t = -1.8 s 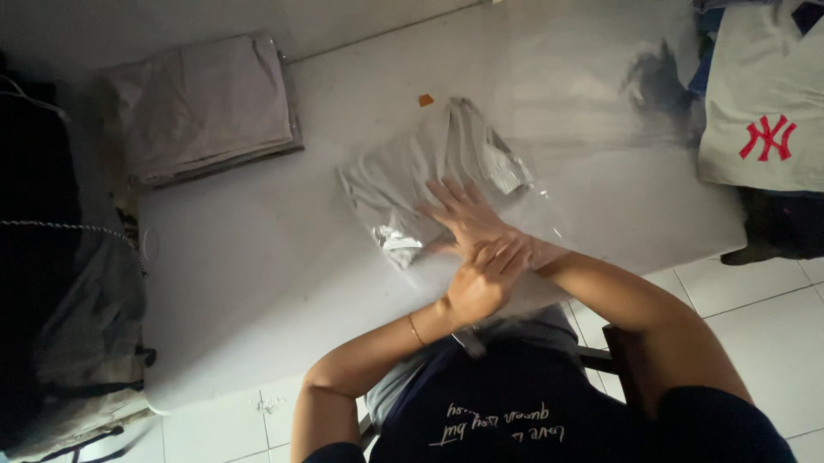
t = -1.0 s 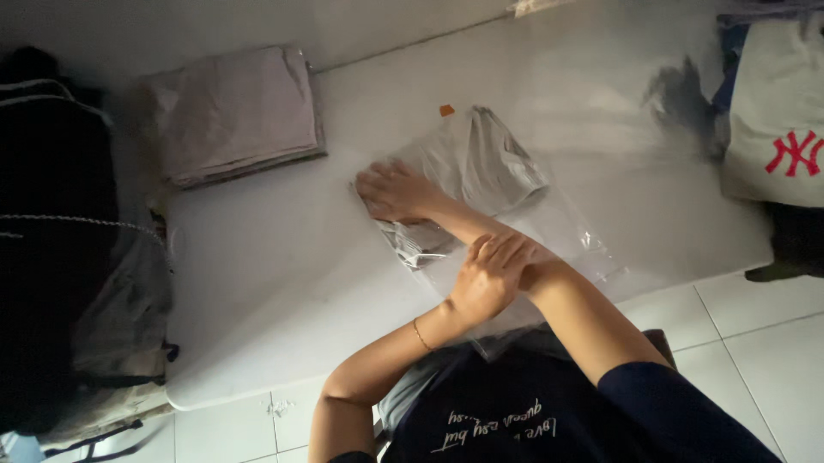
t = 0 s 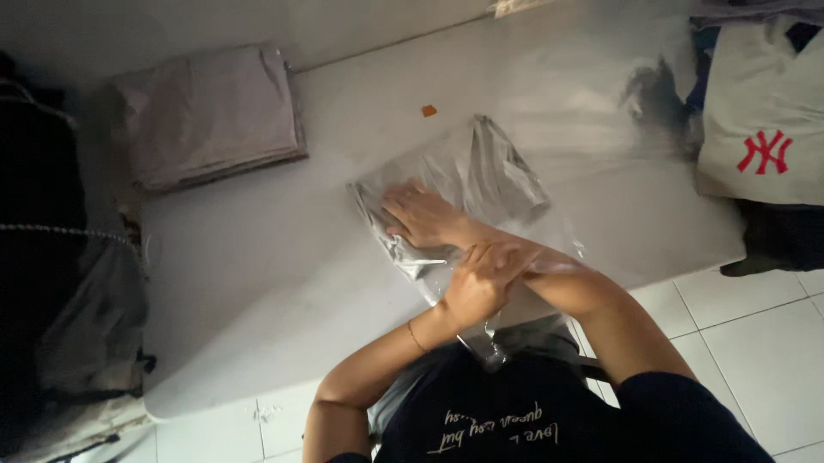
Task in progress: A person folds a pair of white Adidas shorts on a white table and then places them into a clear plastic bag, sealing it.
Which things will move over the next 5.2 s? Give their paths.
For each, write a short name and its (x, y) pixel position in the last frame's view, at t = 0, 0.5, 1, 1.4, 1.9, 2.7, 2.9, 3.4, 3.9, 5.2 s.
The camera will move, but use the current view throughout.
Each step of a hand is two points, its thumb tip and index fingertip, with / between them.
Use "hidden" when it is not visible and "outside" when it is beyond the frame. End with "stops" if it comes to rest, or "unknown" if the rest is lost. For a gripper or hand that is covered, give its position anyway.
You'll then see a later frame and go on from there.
folded white shorts: (448, 190) (451, 193) (436, 190) (431, 192) (432, 195) (433, 191) (434, 191) (441, 200) (432, 197) (423, 197)
clear plastic bag: (470, 229) (472, 232) (469, 229) (463, 226) (459, 216) (461, 214) (460, 214) (463, 245) (453, 237) (460, 236)
left hand: (526, 268)/(529, 258) (519, 279)/(524, 265) (396, 212)/(376, 188) (351, 196)/(329, 198) (352, 199)/(331, 198) (352, 199)/(331, 201) (348, 199)/(329, 199) (346, 188)/(321, 174) (547, 319)/(544, 291) (543, 266)/(550, 244)
right hand: (386, 229)/(381, 203) (404, 263)/(390, 231) (443, 242)/(428, 204) (428, 174)/(426, 147) (406, 149)/(436, 108) (426, 139)/(443, 110) (430, 139)/(442, 111) (466, 269)/(461, 222) (489, 249)/(488, 223) (482, 224)/(492, 188)

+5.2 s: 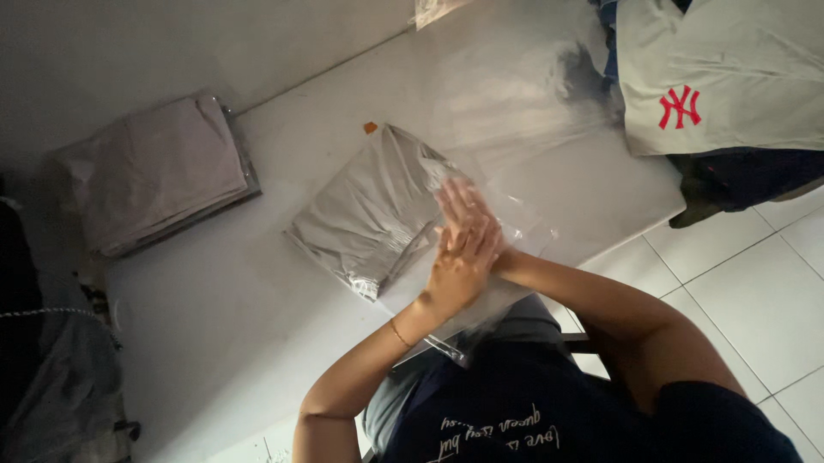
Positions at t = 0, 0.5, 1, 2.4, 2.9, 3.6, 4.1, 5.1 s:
folded white shorts: (373, 210) (377, 205) (388, 226) (388, 243) (386, 240) (391, 243) (379, 256) (399, 244)
clear plastic bag: (415, 239) (415, 236) (429, 230) (425, 236) (423, 233) (429, 235) (406, 238) (430, 246)
left hand: (496, 253)/(498, 230) (505, 252)/(511, 227) (350, 169)/(341, 156) (329, 199)/(313, 198) (320, 198)/(308, 194) (380, 218)/(356, 198) (304, 263)/(321, 233) (332, 283)/(335, 272)
right hand: (435, 224)/(436, 188) (424, 222)/(425, 182) (442, 214)/(425, 183) (444, 206)/(420, 186) (433, 204)/(415, 183) (515, 208)/(517, 192) (455, 279)/(429, 274) (431, 163)/(430, 164)

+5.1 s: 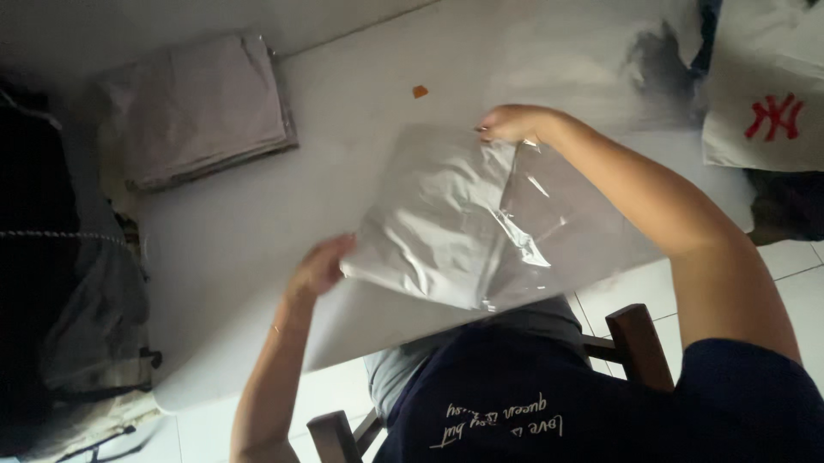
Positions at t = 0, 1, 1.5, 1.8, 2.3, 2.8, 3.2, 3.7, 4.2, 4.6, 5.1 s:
folded white shorts: (434, 219) (423, 197) (430, 198) (438, 200) (446, 204) (443, 207) (440, 196) (437, 186) stops
left hand: (361, 249)/(365, 238) (344, 190)/(337, 185) (388, 158)/(373, 167) (396, 166)/(375, 156) (398, 167)/(385, 164) (351, 176)/(345, 174) (339, 174)/(323, 163) (403, 214)/(390, 179) (370, 235)/(372, 249) (391, 277)/(396, 272) (378, 265)/(385, 258)
right hand: (481, 137)/(479, 138) (461, 182)/(452, 156) (472, 170)/(467, 138) (467, 130)/(484, 114) (463, 105)/(469, 104) (473, 101)/(477, 99) (477, 98)/(482, 105) (521, 271)/(499, 232) (534, 170)/(537, 169) (534, 204)/(520, 195) (531, 192)/(525, 193)

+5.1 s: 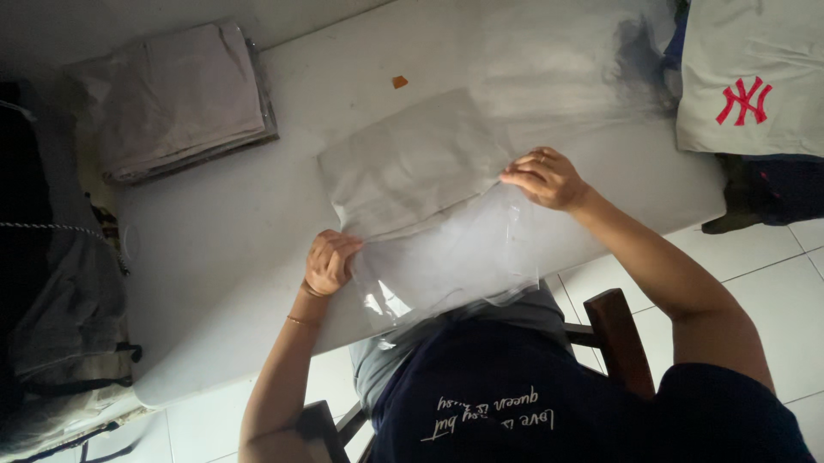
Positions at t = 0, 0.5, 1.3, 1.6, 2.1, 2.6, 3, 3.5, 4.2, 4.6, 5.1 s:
folded white shorts: (415, 165) (411, 169) (405, 172) (407, 172) (415, 186) (417, 226) (418, 219) stops
clear plastic bag: (431, 210) (428, 215) (425, 218) (427, 219) (425, 225) (406, 195) (409, 190) (411, 192) (410, 184) stops
left hand: (357, 251)/(364, 244) (358, 270)/(364, 261) (359, 264)/(363, 221) (362, 262)/(367, 229) (311, 271)/(316, 250) (315, 180)/(319, 182) (315, 168)/(313, 163) (317, 161)/(315, 154) (452, 272)/(436, 200) (442, 234)/(417, 187) (444, 233)/(419, 187)
right hand: (509, 177)/(503, 178) (509, 197)/(502, 190) (503, 189)/(495, 183) (504, 188)/(492, 181) (522, 155)/(515, 151) (478, 138)/(475, 138) (473, 116)/(476, 112) (463, 132)/(469, 121) (413, 166)/(395, 142) (406, 165)/(399, 142) (406, 170)/(391, 154)

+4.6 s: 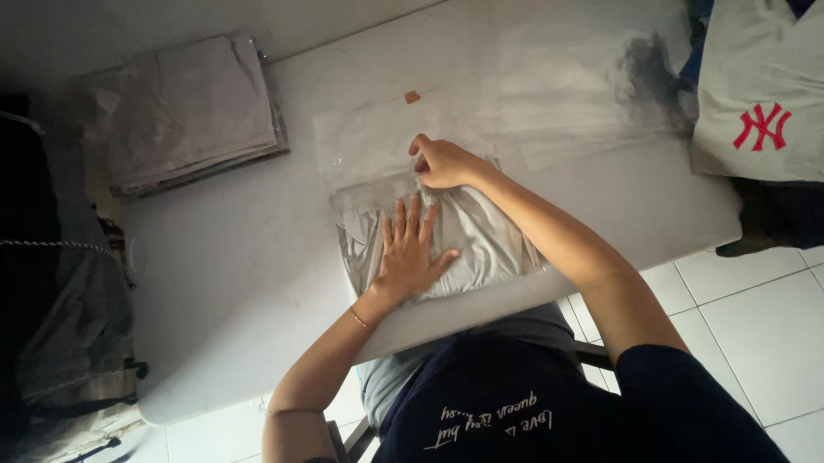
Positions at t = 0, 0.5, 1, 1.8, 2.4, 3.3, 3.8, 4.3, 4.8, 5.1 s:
folded white shorts: (435, 234) (435, 233) (434, 230) (436, 237) (431, 232) (412, 175) (415, 183) stops
clear plastic bag: (425, 201) (424, 200) (423, 198) (422, 203) (420, 200) (412, 175) (415, 183) stops
left hand: (460, 252)/(434, 204) (462, 251)/(436, 203) (443, 246)/(429, 203) (321, 209)/(341, 196) (336, 227)/(346, 203) (341, 237)/(335, 252) (404, 174)/(377, 145) (404, 176)/(380, 154) stops
right hand: (421, 180)/(414, 155) (421, 184)/(406, 168) (424, 194)/(408, 175) (494, 159)/(484, 159) (499, 178)/(478, 170) (495, 178)/(506, 176) (423, 163)/(426, 132) (421, 168)/(424, 140) stops

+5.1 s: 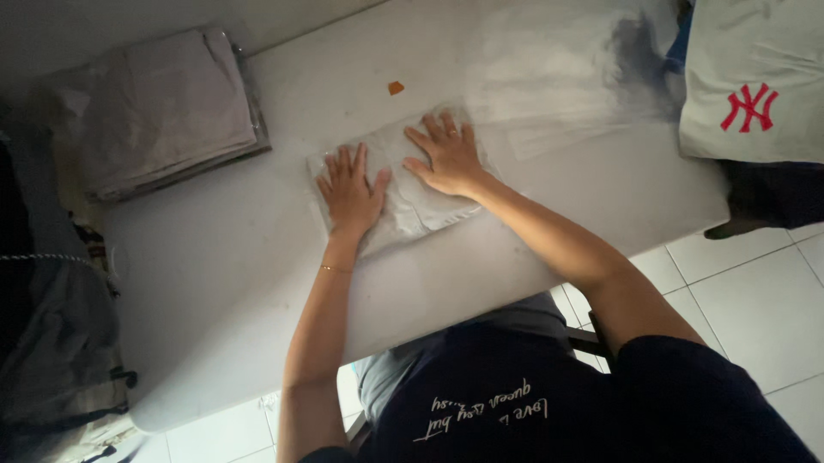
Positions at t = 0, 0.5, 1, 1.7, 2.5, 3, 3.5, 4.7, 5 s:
left hand: (386, 169)/(361, 146) (329, 187)/(311, 188) (327, 196)/(312, 189) (327, 202)/(312, 192) (387, 207)/(366, 174) (388, 207)/(367, 177) (351, 179)/(325, 153) (334, 238)/(322, 231) (347, 244)/(310, 223)
right hand: (406, 161)/(409, 132) (466, 132)/(481, 141) (464, 150)/(472, 131) (468, 145)/(473, 130) (426, 165)/(422, 139) (426, 168)/(422, 144) (408, 148)/(407, 114) (477, 152)/(483, 136) (478, 175)/(487, 145)

